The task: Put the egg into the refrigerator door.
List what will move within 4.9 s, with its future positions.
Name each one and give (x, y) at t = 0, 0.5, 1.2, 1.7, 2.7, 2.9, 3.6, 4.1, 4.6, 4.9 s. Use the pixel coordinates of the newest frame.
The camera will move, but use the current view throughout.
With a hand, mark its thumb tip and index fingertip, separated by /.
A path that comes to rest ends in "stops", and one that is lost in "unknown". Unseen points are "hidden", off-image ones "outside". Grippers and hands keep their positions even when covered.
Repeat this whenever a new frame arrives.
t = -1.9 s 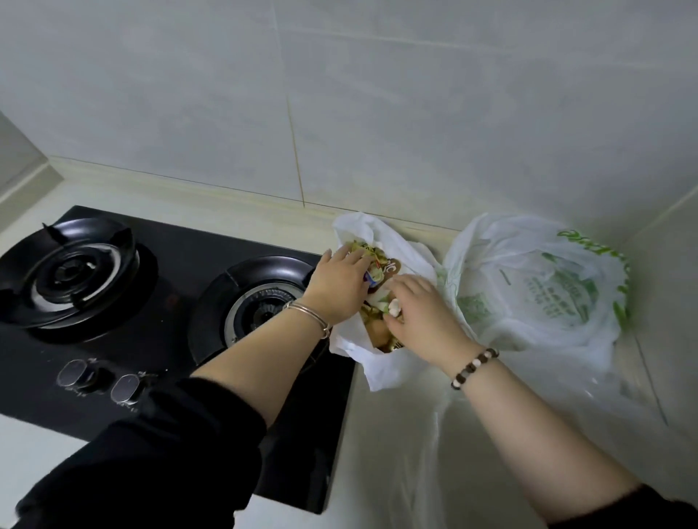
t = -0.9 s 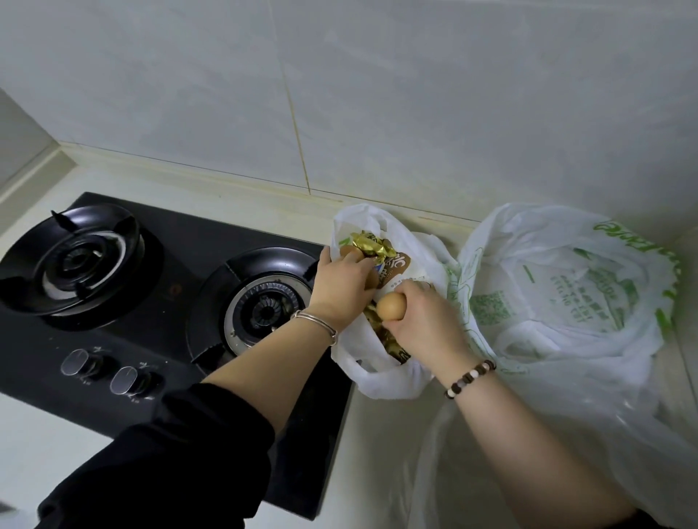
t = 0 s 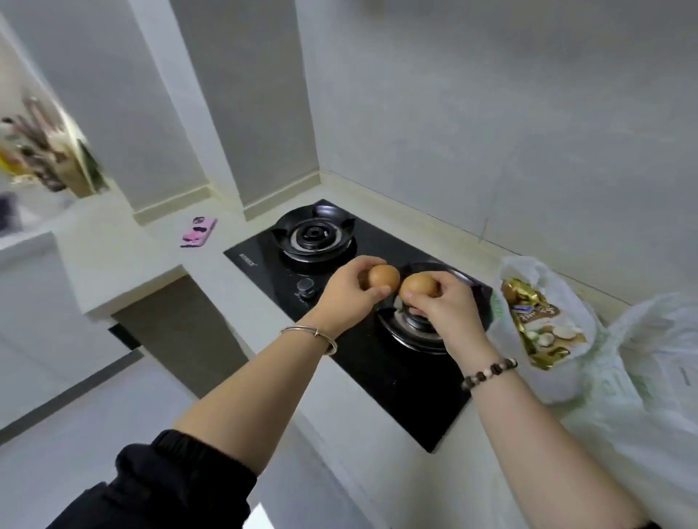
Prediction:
brown egg: (383, 278) outside hidden hidden hidden hidden hidden hidden hidden hidden
brown egg: (419, 287) outside hidden hidden hidden hidden hidden hidden hidden hidden
left hand: (389, 291)/(387, 266) outside unknown
right hand: (399, 293)/(413, 276) outside unknown

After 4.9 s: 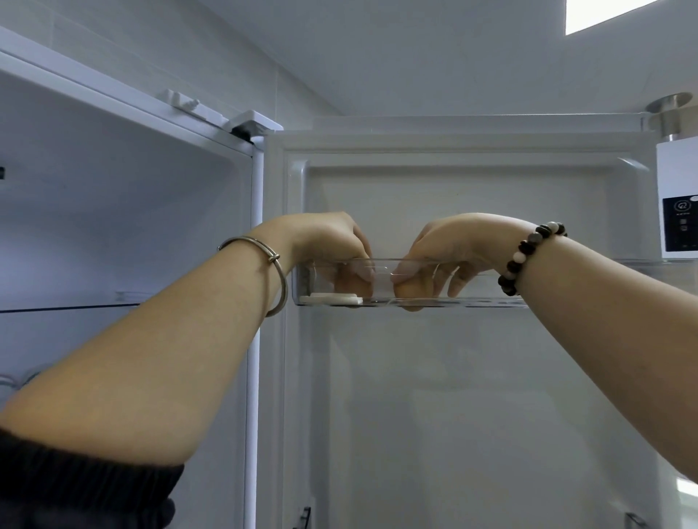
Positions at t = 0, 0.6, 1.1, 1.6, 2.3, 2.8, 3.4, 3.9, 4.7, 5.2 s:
left hand: (373, 276)/(372, 276) (379, 278)/(368, 276) (360, 221)/(344, 250) (551, 294)/(539, 241) unknown
right hand: (390, 281)/(406, 285) (389, 280)/(405, 282) (410, 223)/(421, 235) (598, 281)/(619, 234) unknown

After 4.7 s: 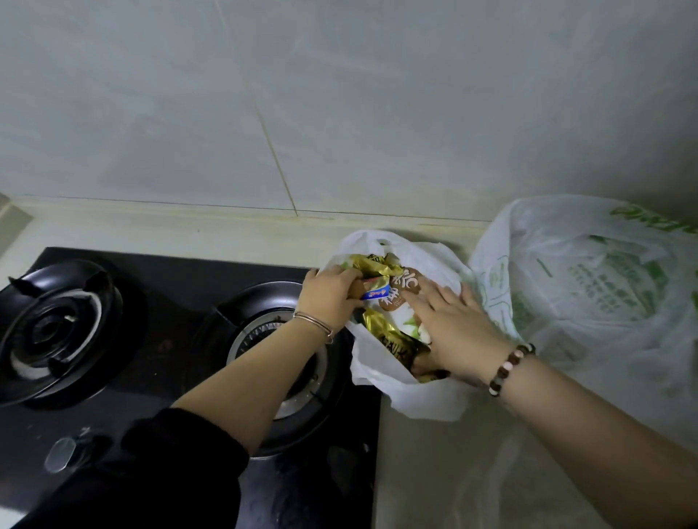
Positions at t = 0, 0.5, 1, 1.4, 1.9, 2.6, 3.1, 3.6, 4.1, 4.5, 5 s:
brown egg: (357, 288) (387, 353) (408, 374) (405, 380) (410, 374) (192, 495) hidden hidden hidden hidden hidden
left hand: (361, 296)/(360, 271) (399, 372)/(393, 342) (413, 404)/(408, 374) (419, 396)/(415, 353) (426, 393)/(416, 356) (215, 494)/(200, 464) unknown
right hand: (415, 353)/(403, 281) (445, 293)/(459, 274) (472, 381)/(485, 384) (452, 387)/(489, 400) (483, 384)/(464, 363) (232, 503)/(225, 422) unknown

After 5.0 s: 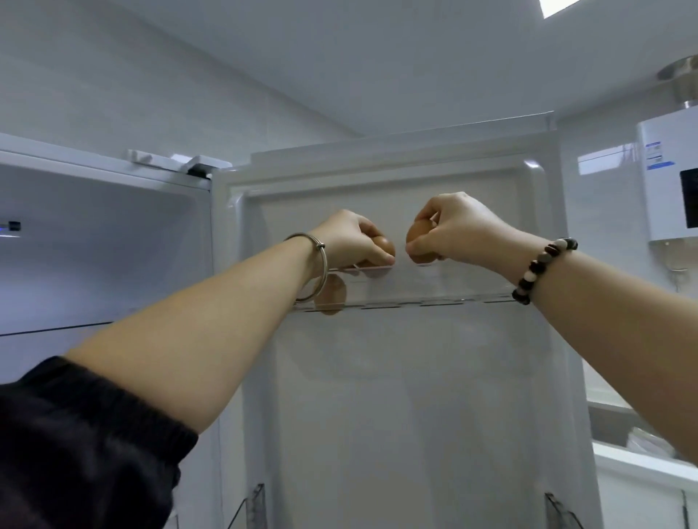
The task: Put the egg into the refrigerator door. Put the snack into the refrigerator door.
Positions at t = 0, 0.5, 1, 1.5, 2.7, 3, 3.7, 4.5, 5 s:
brown egg: (377, 255) (380, 288) (381, 293) (382, 293) (382, 295) (382, 295) hidden hidden hidden
brown egg: (423, 241) (428, 273) (431, 275) (438, 282) (433, 288) (433, 288) hidden hidden hidden
left hand: (394, 261)/(389, 248) (394, 285)/(389, 284) (388, 288)/(399, 282) (385, 284)/(391, 288) (384, 262)/(393, 262) (406, 240)/(410, 243) outside unknown
right hand: (407, 248)/(413, 234) (415, 273)/(422, 279) (422, 277)/(421, 278) (422, 287)/(425, 283) (411, 262)/(419, 268) (438, 231)/(441, 235) unknown

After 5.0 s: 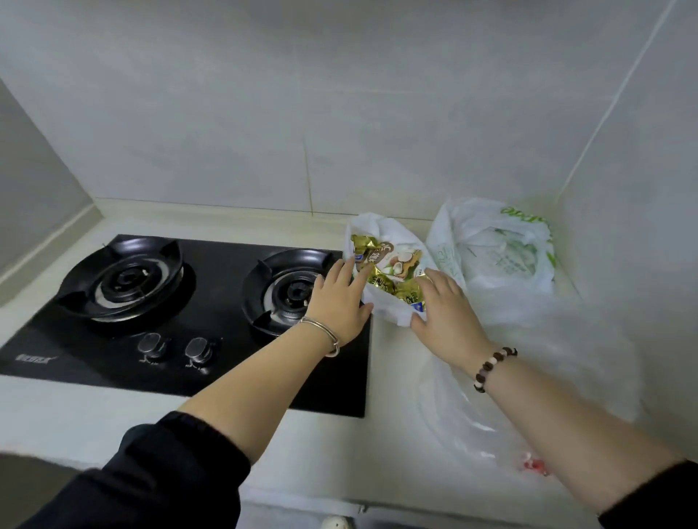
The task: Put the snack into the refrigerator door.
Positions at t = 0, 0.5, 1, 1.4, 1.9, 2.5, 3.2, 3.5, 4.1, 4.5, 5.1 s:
gold foil snack packet: (383, 282) (383, 282) (383, 282) (382, 283) (384, 281) (371, 246) (154, 380) outside hidden hidden hidden
gold foil snack packet: (410, 291) (410, 291) (410, 291) (401, 295) (400, 298) (398, 258) (209, 343) outside hidden hidden hidden
left hand: (371, 301)/(368, 261) (379, 280)/(379, 254) (379, 289)/(374, 260) (368, 286)/(371, 274) (368, 298)/(369, 286) (375, 260)/(357, 243) (188, 379)/(144, 378) outside unknown
right hand: (415, 313)/(415, 277) (414, 291)/(418, 263) (401, 289)/(403, 279) (398, 299)/(398, 281) (401, 305)/(400, 286) (393, 265)/(398, 246) (202, 367)/(204, 335) outside unknown

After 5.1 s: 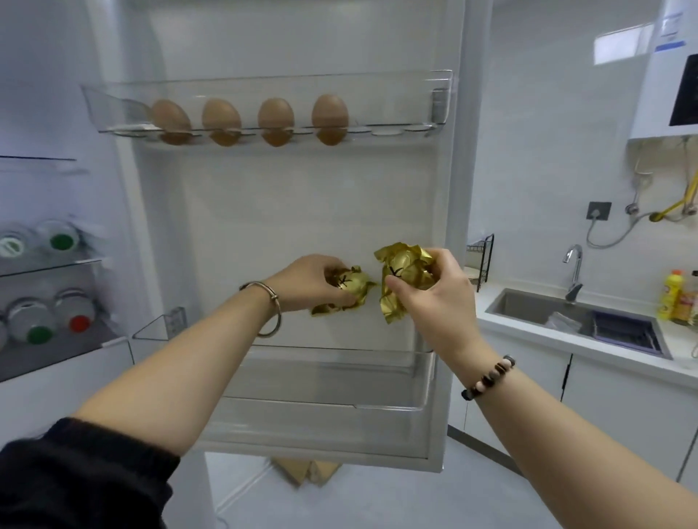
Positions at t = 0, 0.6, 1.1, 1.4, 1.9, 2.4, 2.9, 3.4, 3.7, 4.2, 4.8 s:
gold foil snack packet: (345, 288) (318, 348) (306, 362) (306, 363) (304, 360) (306, 357) (302, 361) (310, 360) hidden hidden hidden
gold foil snack packet: (405, 274) (388, 341) (386, 369) (385, 374) (369, 387) (369, 387) (369, 387) (369, 387) (369, 387) (369, 387) hidden
left hand: (358, 299)/(353, 287) (336, 359)/(335, 349) (328, 372)/(327, 357) (317, 354)/(325, 354) (318, 356)/(330, 355) (321, 350)/(330, 345) (324, 351)/(326, 350) (356, 306)/(366, 308) (457, 313)/(471, 314) outside unknown
right hand: (385, 277)/(410, 256) (348, 338)/(373, 325) (340, 353)/(366, 340) (344, 361)/(361, 338) (359, 368)/(338, 362) (345, 325)/(344, 353) (327, 341)/(339, 362) (372, 311)/(380, 311) (501, 336)/(513, 322) outside unknown

